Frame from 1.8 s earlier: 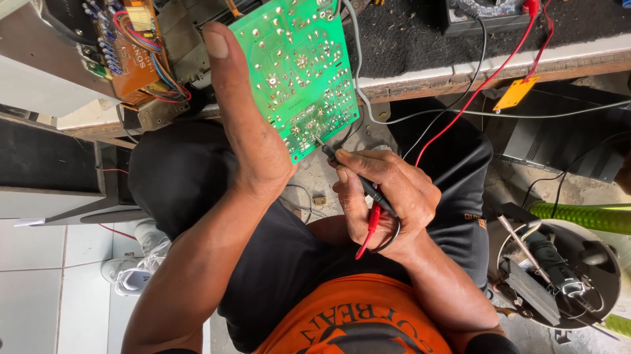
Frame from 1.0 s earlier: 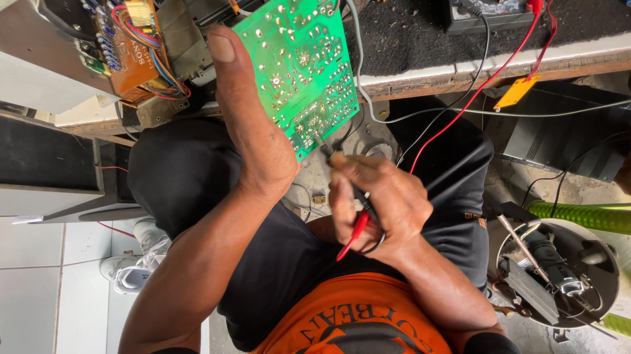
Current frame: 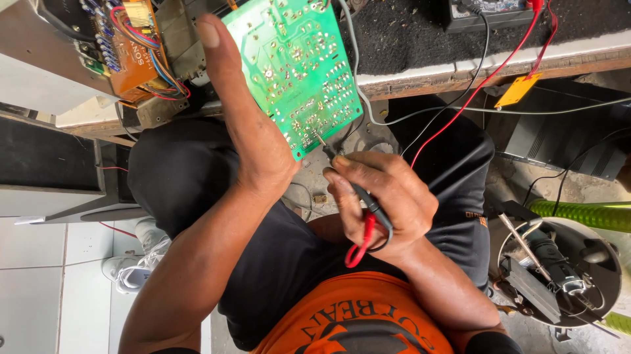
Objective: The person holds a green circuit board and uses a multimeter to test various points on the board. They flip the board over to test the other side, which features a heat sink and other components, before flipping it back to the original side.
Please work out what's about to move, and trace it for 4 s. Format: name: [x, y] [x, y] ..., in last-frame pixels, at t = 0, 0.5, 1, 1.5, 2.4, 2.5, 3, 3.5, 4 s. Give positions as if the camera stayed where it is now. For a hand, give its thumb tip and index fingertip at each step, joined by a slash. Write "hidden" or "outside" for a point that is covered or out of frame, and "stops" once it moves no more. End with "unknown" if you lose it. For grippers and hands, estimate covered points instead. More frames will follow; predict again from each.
green circuit board: [296, 73] [317, 80] [335, 84] stops
black and red multimeter probes: [363, 193] [395, 150] [393, 150] [390, 152] [389, 154] [395, 152] [398, 148] [398, 148] [394, 154]
left hand: [203, 39]/outside [250, 27]/outside [293, 38]/outside [292, 33]/outside [292, 35]/outside [291, 31]/[324, 5] [290, 31]/[325, 22] [288, 33]/[309, 55] [283, 29]/[322, 29]
right hand: [333, 176]/[342, 169] [375, 149]/[364, 136] [370, 144]/[361, 144] [367, 146]/[361, 150] [367, 145]/[361, 149] [373, 143]/[365, 144] [378, 139]/[369, 142] [377, 138]/[367, 144] [371, 142]/[362, 149]

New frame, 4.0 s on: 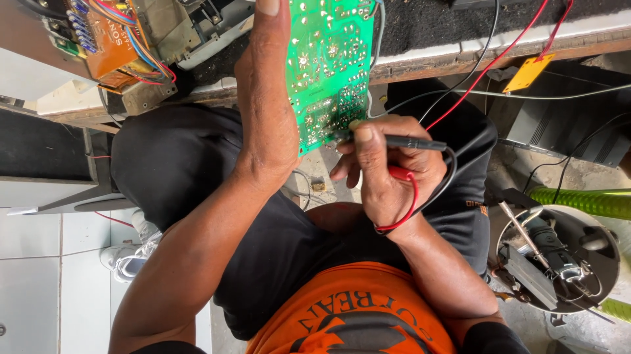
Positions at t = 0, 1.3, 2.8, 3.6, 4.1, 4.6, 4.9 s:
green circuit board: [328, 67] [321, 68] [323, 72] [319, 71] [320, 77] stops
black and red multimeter probes: [394, 142] [402, 141] [396, 147] [396, 149] [393, 149] stops
left hand: outside [240, 4]/outside [258, 11]/[316, 5] [248, 3]/[297, 30] [257, 5]/[291, 44] [247, 12]/[297, 46] [240, 5]/[298, 40]
right hand: [370, 129]/[360, 136] [375, 132]/[371, 132] [368, 133]/[365, 135] [372, 143]/[370, 140] [368, 137]/[367, 137] [363, 142]/[359, 144] [369, 145]/[365, 141]

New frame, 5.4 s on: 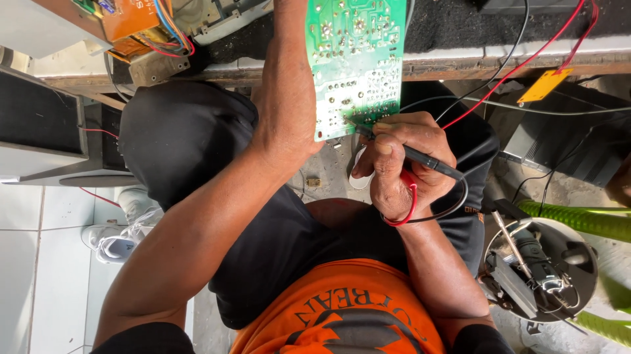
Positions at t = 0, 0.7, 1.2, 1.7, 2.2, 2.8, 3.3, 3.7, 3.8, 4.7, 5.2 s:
green circuit board: [355, 59] [357, 59] [341, 53] [339, 53] [341, 52] [343, 55] [334, 53] [337, 53] [338, 53] [348, 55] [356, 57]
black and red multimeter probes: [412, 154] [405, 168] [397, 164] [403, 162] [396, 166] [399, 161] [405, 161] [408, 159] [411, 156] [411, 161] [403, 166]
left hand: outside/[309, 54] outside/[323, 28] outside outside [256, 7]/outside [259, 4]/outside outside outside outside [267, 7]/outside outside
right hand: [389, 146]/[375, 154] [388, 159]/[387, 145] [384, 148]/[381, 137] [390, 143]/[388, 132] [382, 149]/[379, 140] [386, 142]/[382, 132] [389, 143]/[387, 135] [393, 141]/[391, 132] [397, 139]/[393, 129] [395, 145]/[392, 134] [385, 150]/[389, 138]

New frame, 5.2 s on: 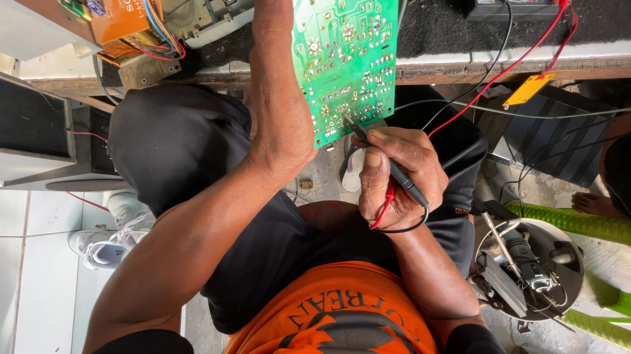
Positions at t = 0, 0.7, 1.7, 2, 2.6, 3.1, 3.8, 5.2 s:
green circuit board: [346, 61] [360, 67] [363, 72] [366, 71] [372, 71] [374, 72] [361, 60] [369, 63]
black and red multimeter probes: [393, 168] [412, 159] [403, 162] [405, 161] [416, 159] [406, 168] [399, 170] [387, 166]
left hand: [273, 1]/outside outside/[346, 3] [314, 8]/outside [317, 7]/outside [326, 8]/outside [328, 14]/outside [298, 7]/outside [313, 14]/outside
right hand: [376, 152]/[379, 141] [398, 142]/[391, 130] [387, 146]/[384, 136] [388, 145]/[385, 135] [402, 140]/[396, 130] [390, 153]/[386, 140] [381, 159]/[379, 141] [364, 145]/[371, 141]

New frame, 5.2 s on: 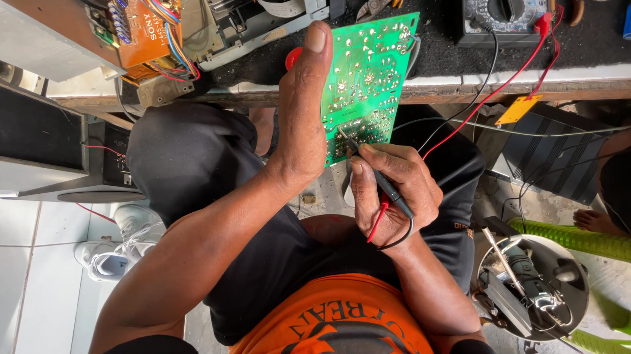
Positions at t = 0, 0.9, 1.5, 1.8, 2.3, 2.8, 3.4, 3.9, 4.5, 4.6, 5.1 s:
green circuit board: [365, 87] [362, 86] [361, 84] [361, 84] [353, 83] [355, 84] [353, 85] [352, 85] [338, 73] [336, 70] [334, 67]
black and red multimeter probes: [382, 180] [377, 184] [376, 183] [378, 182] [387, 175] [380, 182] [377, 187] [412, 170] [424, 161] [422, 160] [418, 158]
left hand: [314, 46]/[325, 23] [315, 30]/[341, 53] [308, 41]/[325, 17] [311, 33]/[341, 60] [306, 77]/[298, 34] [297, 61]/[303, 30] [291, 50]/[297, 33] [290, 28]/[365, 25] [259, 18]/outside [258, 19]/outside [247, 16]/outside
right hand: [360, 160]/[367, 156] [354, 164]/[361, 160] [355, 163]/[362, 159] [357, 160]/[364, 159] [372, 155]/[378, 153] [363, 159]/[371, 159] [358, 163]/[364, 160] [401, 148]/[406, 147] [416, 143]/[424, 137] [411, 141]/[421, 137] [405, 140]/[417, 136]

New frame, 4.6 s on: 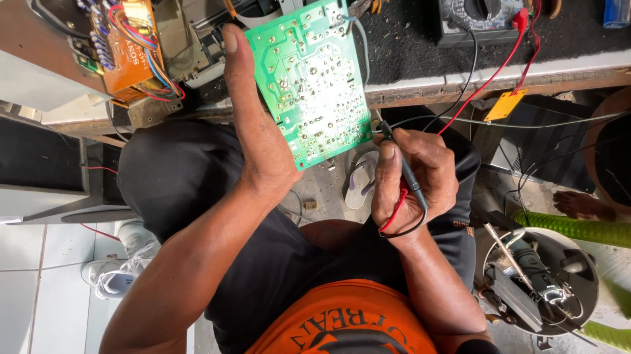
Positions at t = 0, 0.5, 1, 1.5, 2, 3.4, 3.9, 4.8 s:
left hand: [226, 42]/[303, 13] [212, 41]/[286, 19] [206, 43]/outside [203, 44]/[270, 10] [206, 47]/[273, 1] [210, 46]/outside [206, 47]/outside [203, 46]/outside
right hand: [392, 147]/[401, 143] [387, 146]/[398, 141] [382, 159]/[387, 149] [378, 154]/[377, 152] [376, 152]/[373, 155] [377, 149]/[374, 155] [371, 151]/[370, 153] [370, 151]/[368, 155]

